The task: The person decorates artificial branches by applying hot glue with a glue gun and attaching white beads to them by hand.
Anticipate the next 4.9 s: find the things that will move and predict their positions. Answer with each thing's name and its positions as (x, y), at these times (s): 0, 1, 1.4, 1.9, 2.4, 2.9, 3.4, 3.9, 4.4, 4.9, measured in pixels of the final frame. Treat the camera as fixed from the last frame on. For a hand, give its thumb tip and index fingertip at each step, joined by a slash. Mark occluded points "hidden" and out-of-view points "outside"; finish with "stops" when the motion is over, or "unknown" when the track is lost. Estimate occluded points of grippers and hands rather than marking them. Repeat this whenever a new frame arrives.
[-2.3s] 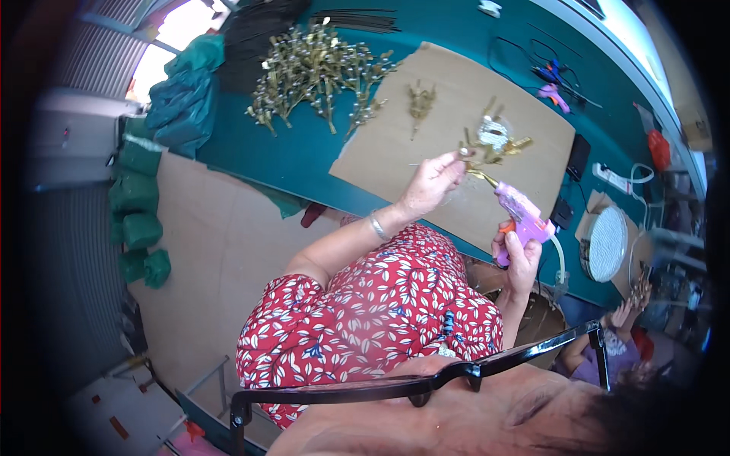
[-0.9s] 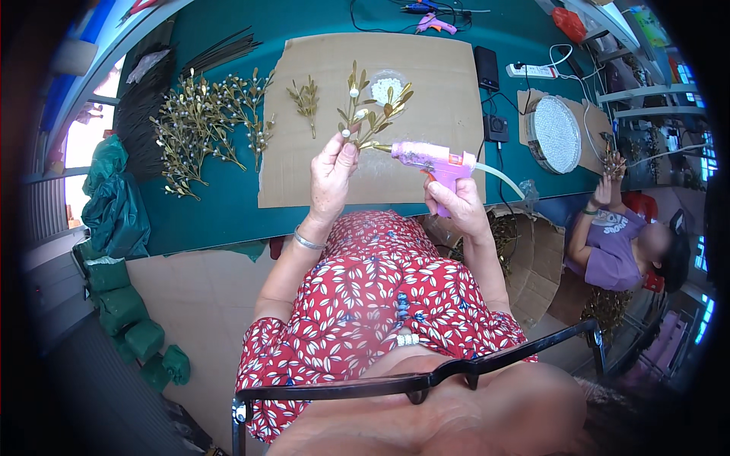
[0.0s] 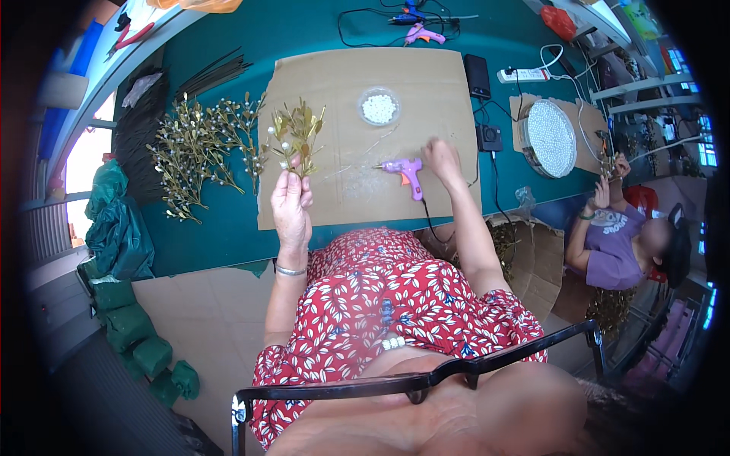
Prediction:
gold leafy branch with white beads: (297, 139) (301, 133) (328, 135) (357, 145) (373, 147) (373, 143) (372, 143) (369, 140) (347, 138) (338, 134)
white bead: hidden hidden hidden hidden (389, 176) (385, 175) (383, 177) (376, 173) (353, 172) (339, 168)
left hand: (293, 173)/(300, 157) (298, 166)/(308, 149) (318, 166)/(331, 150) (342, 178)/(351, 157) (358, 185)/(355, 159) (357, 183)/(359, 161) (358, 183)/(358, 163) (355, 180)/(355, 158) (330, 169)/(352, 153) (321, 168)/(345, 151)
right hand: (422, 153)/(427, 154) (380, 109)/(379, 108) (410, 130)/(399, 127) (420, 166)/(404, 166) (397, 178)/(387, 172) (392, 178)/(385, 171) (387, 180)/(383, 171) (381, 179)/(380, 168) (421, 174)/(427, 160) (410, 181)/(418, 173)

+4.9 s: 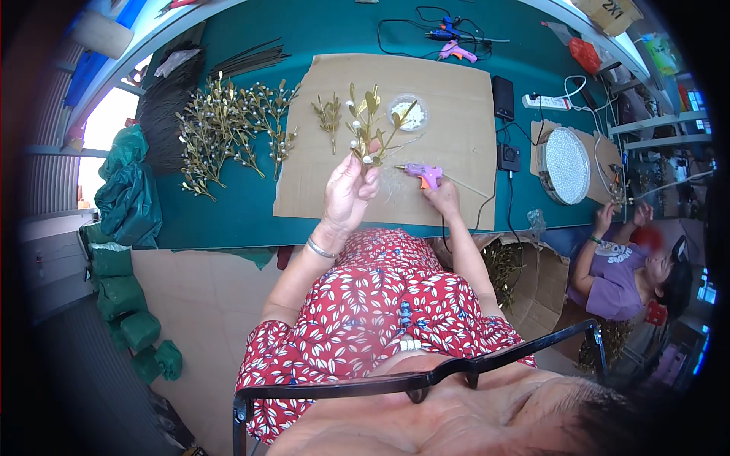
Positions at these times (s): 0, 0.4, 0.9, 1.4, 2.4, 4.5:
gold leafy branch with white beads: (371, 128) (367, 135) (381, 141) (384, 143) stops
pink hot glue gun: (427, 174) (476, 163) (453, 171) stops
white bead: (367, 160) (363, 164) (375, 171) (377, 172) stops
left hand: (351, 157)/(375, 145) (347, 158)/(368, 149) (358, 163)/(375, 153) (360, 163)/(376, 154) stops
right hand: (429, 188)/(437, 181) (467, 189)/(462, 171) (445, 197)/(436, 190) (447, 197)/(438, 193) (451, 194)/(446, 197) (449, 194)/(443, 197)

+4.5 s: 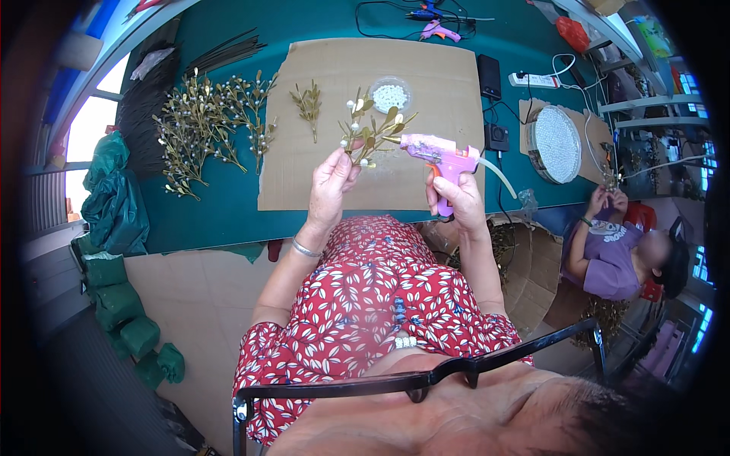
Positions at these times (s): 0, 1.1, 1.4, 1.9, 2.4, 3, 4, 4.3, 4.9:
gold leafy branch with white beads: (370, 131) (314, 120) (307, 117) (318, 115) (316, 116) (321, 118) (370, 138) (377, 142) (381, 142)
pink hot glue gun: (445, 157) (417, 163) stops
white bead: (364, 162) (319, 150) (314, 149) (323, 147) (320, 147) (325, 151) (366, 171) (372, 175) (374, 176)
white bead: hidden hidden hidden hidden hidden (393, 84) (419, 147) (409, 150) (399, 151)
left hand: (345, 154)/(361, 144) (300, 150)/(314, 136) (298, 150)/(311, 136) (305, 147)/(318, 135) (304, 147)/(317, 134) (308, 149)/(323, 135) (345, 161)/(358, 147) (352, 166)/(365, 153) (353, 166)/(367, 152)
right hand: (437, 179)/(431, 182) (385, 98)/(388, 97) (388, 98)/(384, 98) (386, 98)/(385, 97) (385, 96)/(382, 93) (394, 89)/(391, 84) (413, 157)/(422, 143) (404, 163)/(414, 147) (396, 163)/(405, 149)

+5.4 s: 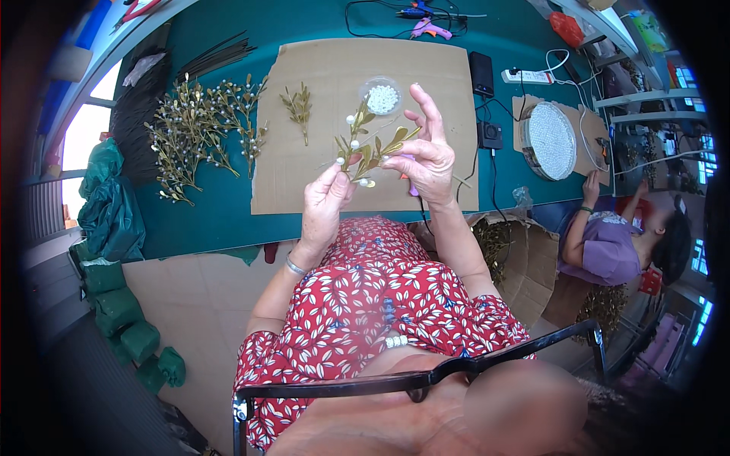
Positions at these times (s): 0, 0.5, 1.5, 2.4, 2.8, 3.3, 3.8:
gold leafy branch with white beads: (368, 147) (369, 146) (368, 145) (362, 155) (376, 152) (307, 130) (336, 137)
pink hot glue gun: (408, 165) (408, 165) (408, 165) (408, 165) (408, 165) (408, 165) (451, 154)
white bead: (363, 181) (364, 180) (363, 177) (353, 194) (368, 185) (310, 159) (342, 164)
white bead: (386, 158) (385, 157) (383, 153) (367, 176) (392, 169) (318, 137) (352, 142)
left hand: (343, 173)/(356, 158) (343, 172)/(357, 157) (344, 169)/(358, 155) (339, 183)/(358, 172) (350, 174)/(370, 162) (294, 161)/(304, 145) (323, 165)/(331, 148)
right hand: (384, 169)/(390, 153) (384, 168)/(389, 152) (385, 163)/(387, 151) (413, 201)/(418, 180) (396, 175)/(402, 163) (426, 169)/(439, 162) (442, 173)/(439, 156)

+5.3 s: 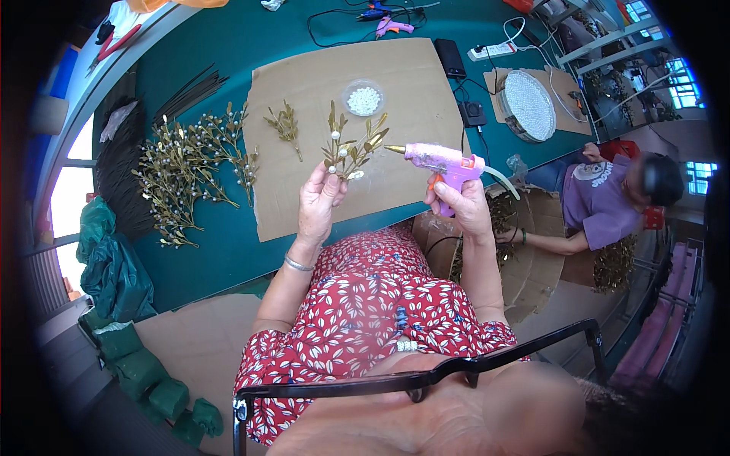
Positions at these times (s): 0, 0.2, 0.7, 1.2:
gold leafy branch with white beads: (351, 148) (354, 149) (342, 148) (300, 135)
pink hot glue gun: (448, 164) (448, 165) (441, 161) (407, 153)
white bead: (351, 176) (353, 176) (347, 174) (316, 162)
white bead: (367, 147) (370, 148) (360, 151) (317, 136)
left hand: (336, 175)/(341, 158) (336, 176)/(341, 159) (330, 174)/(338, 156) (296, 165)/(302, 150)
right hand: (438, 185)/(433, 180) (435, 186)/(431, 180) (439, 179)/(428, 173) (406, 159)/(406, 163)

